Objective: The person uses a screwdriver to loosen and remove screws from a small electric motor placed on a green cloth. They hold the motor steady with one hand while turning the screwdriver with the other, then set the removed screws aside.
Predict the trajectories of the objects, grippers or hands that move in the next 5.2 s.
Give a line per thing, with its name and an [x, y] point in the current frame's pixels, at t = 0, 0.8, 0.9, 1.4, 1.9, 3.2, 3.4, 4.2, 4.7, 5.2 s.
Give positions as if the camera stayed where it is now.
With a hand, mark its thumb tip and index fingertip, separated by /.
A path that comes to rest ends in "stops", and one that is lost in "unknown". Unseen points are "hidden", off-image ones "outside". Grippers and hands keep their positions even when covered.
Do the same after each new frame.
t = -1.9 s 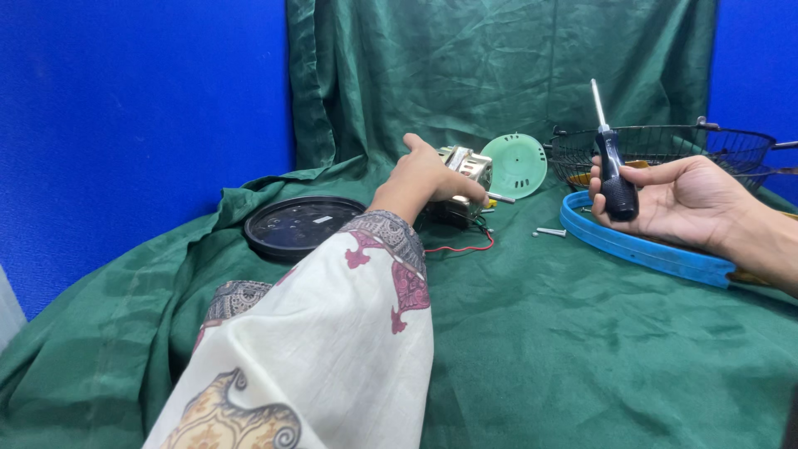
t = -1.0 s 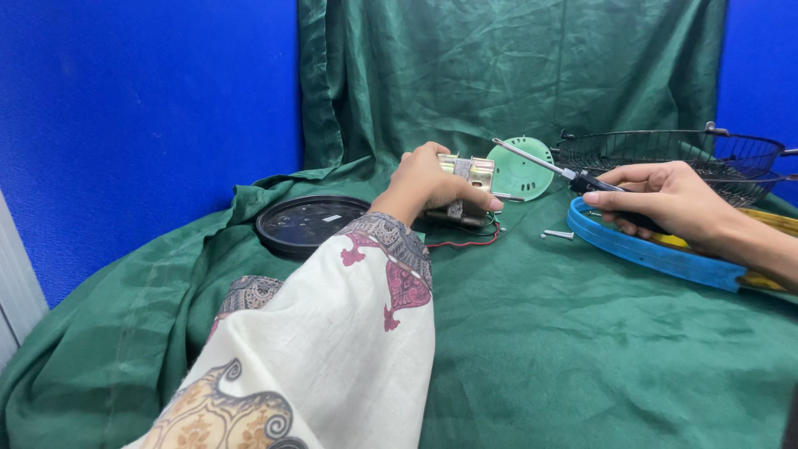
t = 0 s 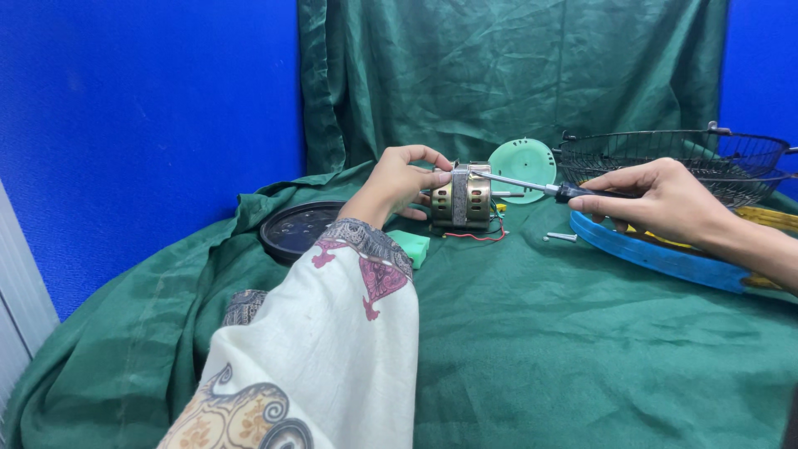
black-handled screwdriver: [575, 195] [579, 182] [580, 178] [579, 173] [581, 172] [579, 167] [582, 158] [582, 180] stops
right hand: [582, 207]/[581, 196] [595, 178]/[587, 185] [596, 178]/[587, 178] [591, 194]/[582, 168] [616, 173]/[599, 166] [634, 137]/[619, 155] [645, 154]/[628, 144] [645, 147]/[604, 177] [642, 169]/[615, 162] [641, 184]/[616, 164]

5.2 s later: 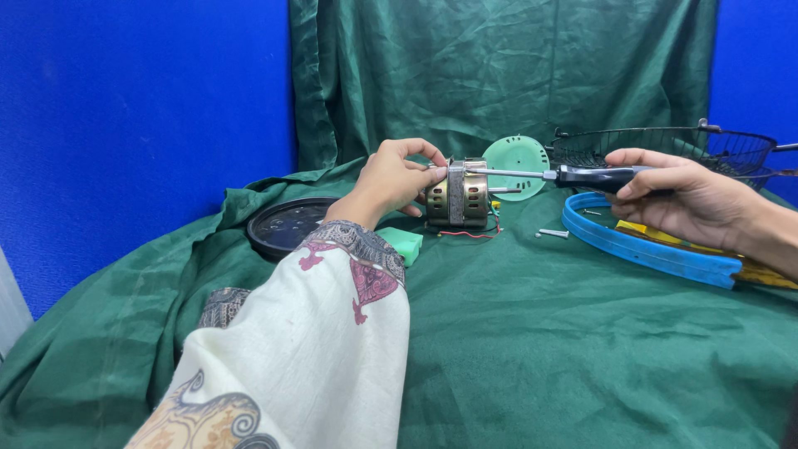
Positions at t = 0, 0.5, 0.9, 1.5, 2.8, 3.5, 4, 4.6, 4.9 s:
black-handled screwdriver: [571, 177] [570, 171] [571, 169] [571, 173] [580, 167] [583, 157] [574, 157] stops
left hand: [444, 173]/[443, 169] [444, 173]/[443, 169] [444, 173]/[443, 169] [444, 174]/[442, 170] [453, 187]/[450, 170] [457, 172]/[448, 169] stops
right hand: [632, 183]/[607, 162] [635, 158]/[613, 160] [630, 162]/[613, 162] [630, 170]/[614, 159] [631, 138]/[628, 171] [648, 124]/[640, 141] [632, 135]/[617, 148] [656, 133]/[647, 139] [658, 133]/[651, 133]

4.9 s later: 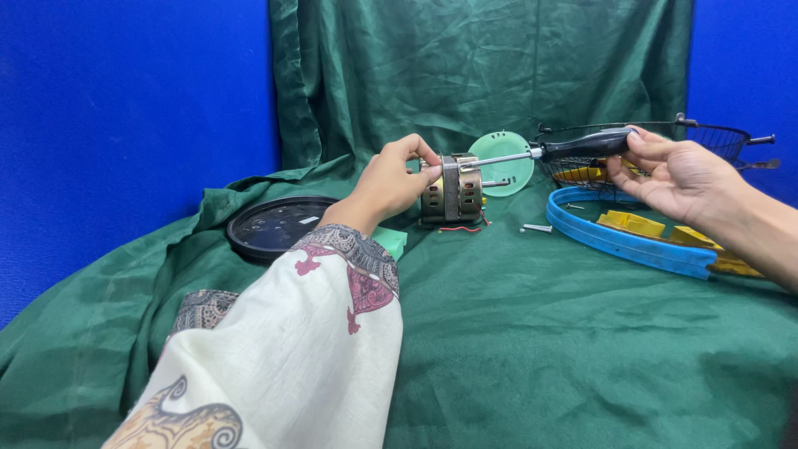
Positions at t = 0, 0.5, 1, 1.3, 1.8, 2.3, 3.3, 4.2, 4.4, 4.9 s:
black-handled screwdriver: [555, 151] [557, 144] [565, 168] [562, 163] [562, 166] [564, 159] [557, 168] [570, 169] [568, 162] [562, 160]
right hand: [636, 129]/[629, 130] [647, 116]/[648, 114] [619, 131]/[600, 173] [618, 136]/[613, 166] [616, 151]/[600, 168] [605, 135]/[586, 156] [607, 187]/[592, 161] [635, 150]/[607, 168] [640, 134]/[611, 163] [611, 185]/[585, 142]

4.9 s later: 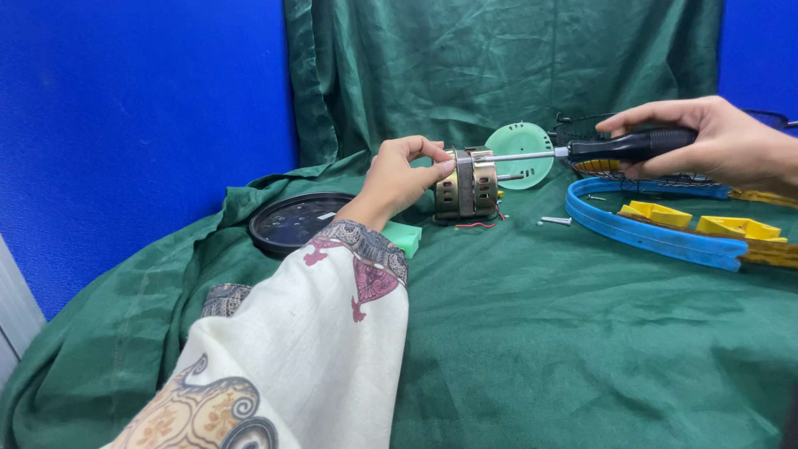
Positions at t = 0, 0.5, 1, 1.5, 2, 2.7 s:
right hand: [636, 175]/[608, 132] [649, 143]/[624, 129] [649, 121]/[619, 124] [645, 112]/[619, 109] [633, 120]/[612, 152] [628, 134]/[623, 144]

